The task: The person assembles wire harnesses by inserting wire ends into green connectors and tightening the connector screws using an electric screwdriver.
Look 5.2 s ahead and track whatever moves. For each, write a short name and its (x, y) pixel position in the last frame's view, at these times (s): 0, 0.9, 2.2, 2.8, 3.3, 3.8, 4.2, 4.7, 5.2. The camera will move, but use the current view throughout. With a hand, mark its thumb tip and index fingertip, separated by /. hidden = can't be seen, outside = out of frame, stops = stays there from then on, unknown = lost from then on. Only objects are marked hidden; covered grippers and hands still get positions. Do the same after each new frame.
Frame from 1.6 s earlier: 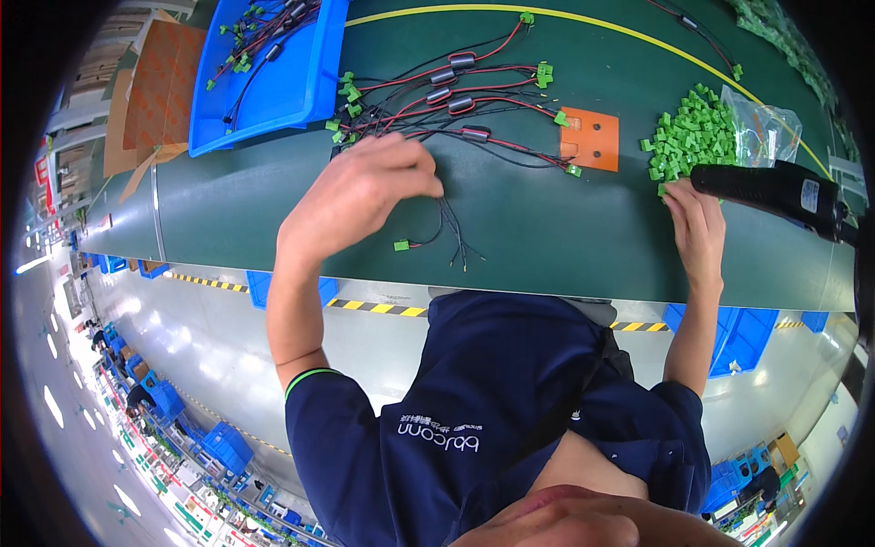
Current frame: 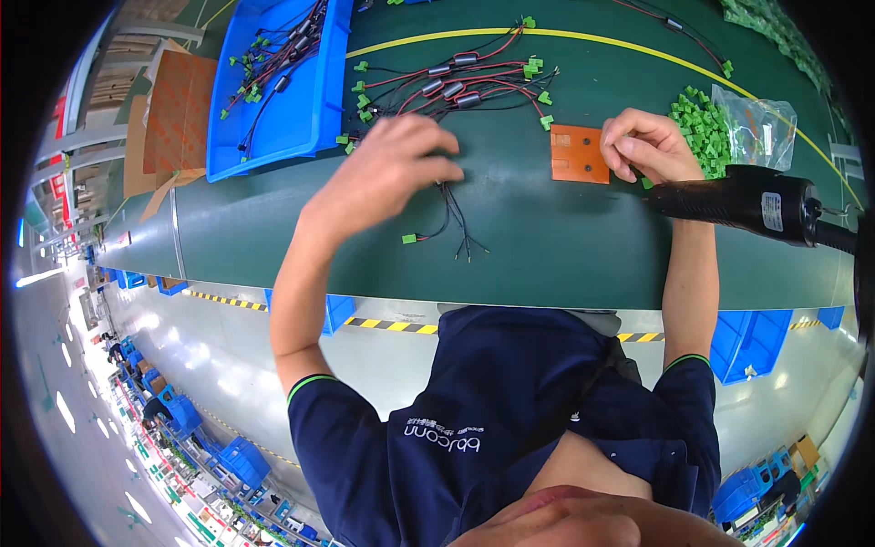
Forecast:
small green connector: hidden hidden hidden hidden hidden hidden (581, 134) (616, 120) (609, 130)
red and black wire harness: (442, 186) (474, 154) (472, 172) (485, 173) (492, 166) (492, 158) (497, 164) (499, 161) (480, 176)
left hand: (426, 182)/(450, 168) (499, 170)/(499, 155) (507, 200)/(497, 187) (515, 179)/(519, 170) (521, 168)/(524, 158) (523, 162)/(521, 157) (523, 172)/(526, 160) (528, 173)/(532, 152) (470, 172)/(495, 166)
right hand: (620, 142)/(607, 138) (544, 159)/(556, 147) (530, 186)/(546, 176) (537, 189)/(552, 174) (547, 177)/(556, 167) (559, 158)/(559, 142) (572, 142)/(560, 117) (625, 125)/(615, 109) (618, 136)/(606, 119)

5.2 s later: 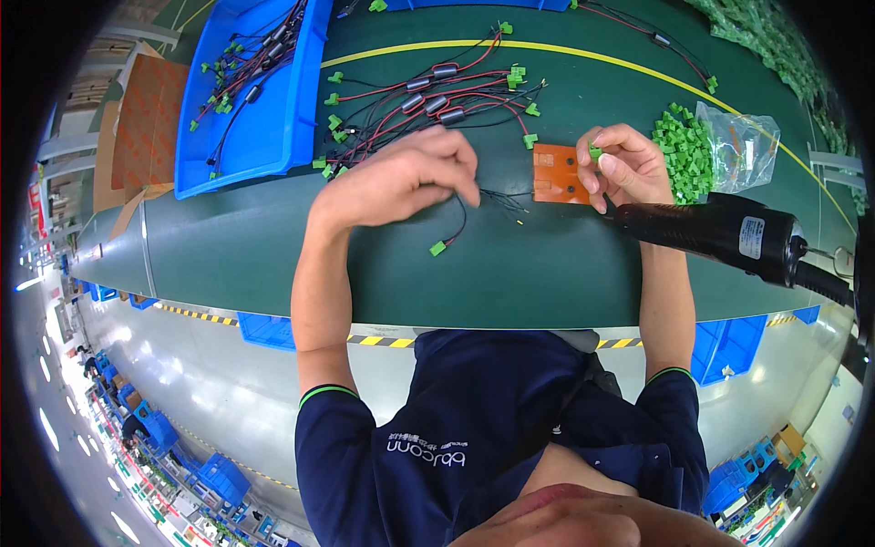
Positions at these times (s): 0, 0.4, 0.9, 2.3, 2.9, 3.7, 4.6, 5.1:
black electric screwdriver: (718, 232) (718, 232) (718, 232) (718, 232) (718, 232) (718, 232) (732, 176) (706, 177)
small green connector: (595, 152) (592, 154) (635, 121) (632, 113) stops
red and black wire harness: (461, 198) (458, 201) (480, 191) (476, 171) (481, 174) (485, 178) (479, 176) (478, 183)
left hand: (450, 193)/(477, 188) (453, 234)/(465, 220) (487, 195)/(476, 183) (488, 181)/(480, 170) (484, 180)/(478, 171) stops
right hand: (605, 159)/(593, 141) (603, 164)/(589, 143) (638, 131)/(652, 113) (536, 173)/(534, 153) (539, 180)/(533, 162) (585, 165)/(567, 158) (761, 213)/(733, 126) (730, 229)/(712, 129)

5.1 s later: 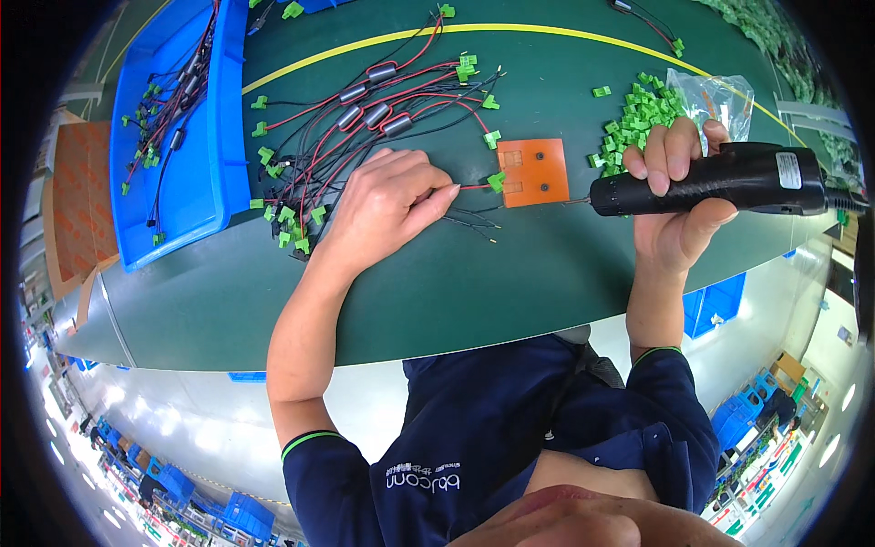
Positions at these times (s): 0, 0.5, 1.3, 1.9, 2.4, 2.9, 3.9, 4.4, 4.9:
black electric screwdriver: (711, 182) (700, 202) (699, 201) stops
red and black wire harness: (440, 198) (435, 203) (380, 207) stops
red and black wire harness: (396, 124) (396, 124) (396, 124) (413, 122) (391, 155) (423, 179) (387, 179) stops
left hand: (451, 191)/(438, 190) (451, 193)/(437, 192) (410, 159)/(399, 139) (465, 155)/(465, 134) (433, 183)/(456, 150) (442, 205)/(468, 182) (419, 143)/(435, 119) (405, 145)/(434, 115) (406, 124)/(428, 96)
right hand: (735, 235)/(708, 117) (700, 263)/(691, 134) (692, 252)/(689, 130) (672, 241)/(682, 134) (670, 232)/(678, 134) (671, 237)/(682, 133) (675, 230)/(679, 134) (674, 234)/(677, 138) (679, 229)/(673, 138)

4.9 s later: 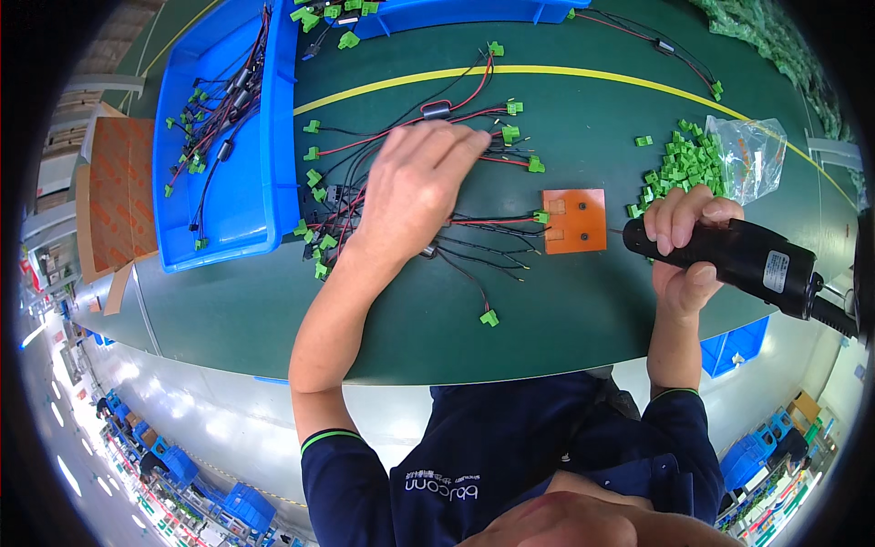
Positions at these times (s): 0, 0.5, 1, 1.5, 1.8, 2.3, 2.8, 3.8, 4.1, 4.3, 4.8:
black electric screwdriver: (722, 256) (722, 253) (723, 259) (725, 257) (725, 255) (725, 257) (726, 255) (717, 209) (708, 205) (714, 225) (719, 248)
red and black wire harness: (429, 252) (429, 252) (429, 252) (429, 252) (429, 252) (429, 252) (429, 252) (406, 233) hidden hidden hidden
red and black wire harness: (436, 109) (431, 122) (429, 113) (425, 112) (426, 110) (415, 115) (418, 117) (403, 154) hidden hidden hidden
bunch of wire harnesses with green connectors: (410, 157) (410, 157) (410, 157) (410, 157) (410, 157) (410, 157) (410, 157) (400, 192) outside hidden hidden
left hand: (456, 163)/(480, 139) (429, 137)/(440, 109) (435, 123)/(436, 103) (433, 131)/(448, 111) (436, 124)/(450, 102) (440, 119)/(433, 108) (437, 123)/(434, 115) (363, 202)/(358, 194) outside unknown
right hand: (702, 295)/(707, 203) (700, 291)/(702, 208) (679, 285)/(691, 214) (680, 277)/(689, 215) (684, 278)/(691, 212) (679, 275)/(686, 213) (670, 270)/(683, 216) (667, 207)/(675, 184) (653, 208)/(665, 188) (651, 228)/(675, 198) (659, 250)/(681, 213)

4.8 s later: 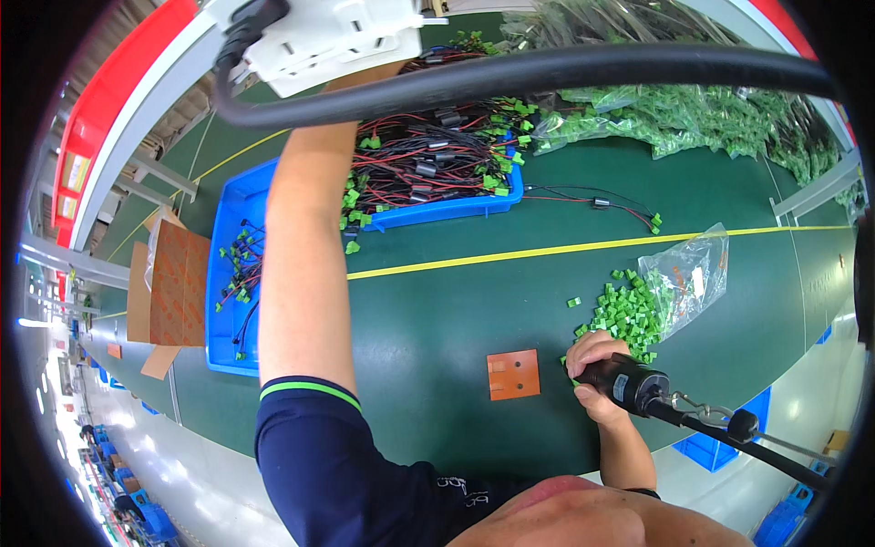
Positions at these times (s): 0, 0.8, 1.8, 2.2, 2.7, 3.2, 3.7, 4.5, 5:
black electric screwdriver: (618, 380) (608, 383) (607, 389) (612, 380) (620, 378) (607, 399) (575, 450) stops
bunch of bare-ended wire harnesses: (247, 267) (266, 267) (220, 248) (308, 352) (434, 392) (408, 436) stops
red and black wire harness: hidden hidden hidden hidden hidden hidden hidden (418, 390) (391, 367)
left hand: (388, 62)/(404, 56) (259, 295)/(262, 286) (230, 261)/(229, 253) (299, 359)/(290, 339) (410, 383)/(413, 368) (393, 417)/(380, 384) (441, 408)/(442, 388) (415, 403)/(413, 380) (388, 378)/(397, 353)
right hand: (565, 390)/(584, 360) (597, 358)/(607, 332) (582, 353)/(588, 330) (579, 340)/(583, 327) (575, 343)/(583, 322) (581, 355)/(588, 323) (598, 370)/(620, 342) (601, 324)/(598, 312) (617, 310)/(615, 297)

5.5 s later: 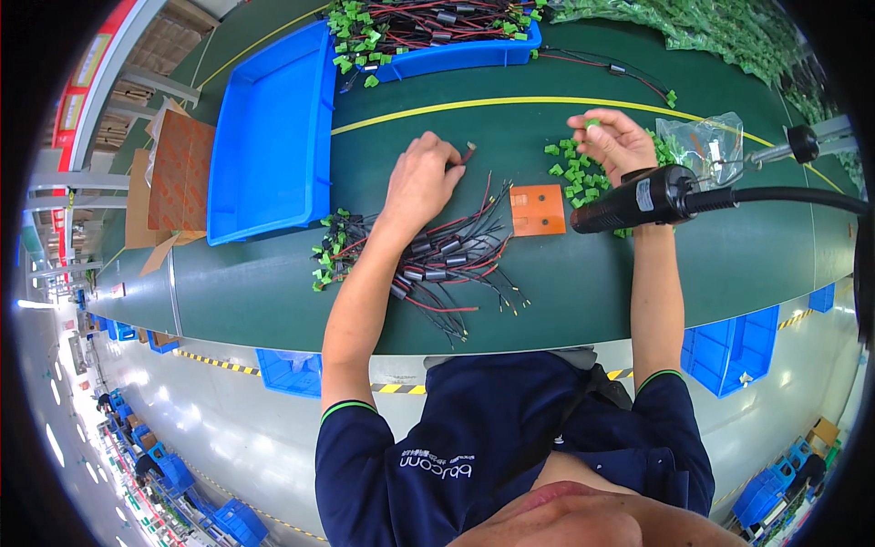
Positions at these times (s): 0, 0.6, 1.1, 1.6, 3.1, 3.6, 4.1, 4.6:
black electric screwdriver: (638, 201) (638, 201) (638, 201) (638, 201) (638, 201) (638, 201) (631, 226) (585, 196)
small green connector: (592, 124) (555, 158) (535, 186) (529, 194) (523, 219) stops
red and black wire harness: (448, 165) (473, 192) (483, 211) (490, 208) (498, 227) stops
left hand: (462, 167)/(451, 150) (484, 190)/(484, 188) (493, 205)/(498, 211) (501, 207)/(504, 212) (499, 227)/(501, 220) (502, 225)/(504, 216) (504, 223)/(507, 204) (505, 224)/(507, 206)
right hand: (589, 126)/(582, 110) (555, 166)/(549, 155) (540, 197)/(529, 176) (533, 201)/(526, 185) (537, 227)/(529, 212) (535, 233)/(527, 217) (659, 280)/(661, 156) (574, 182)/(582, 156)

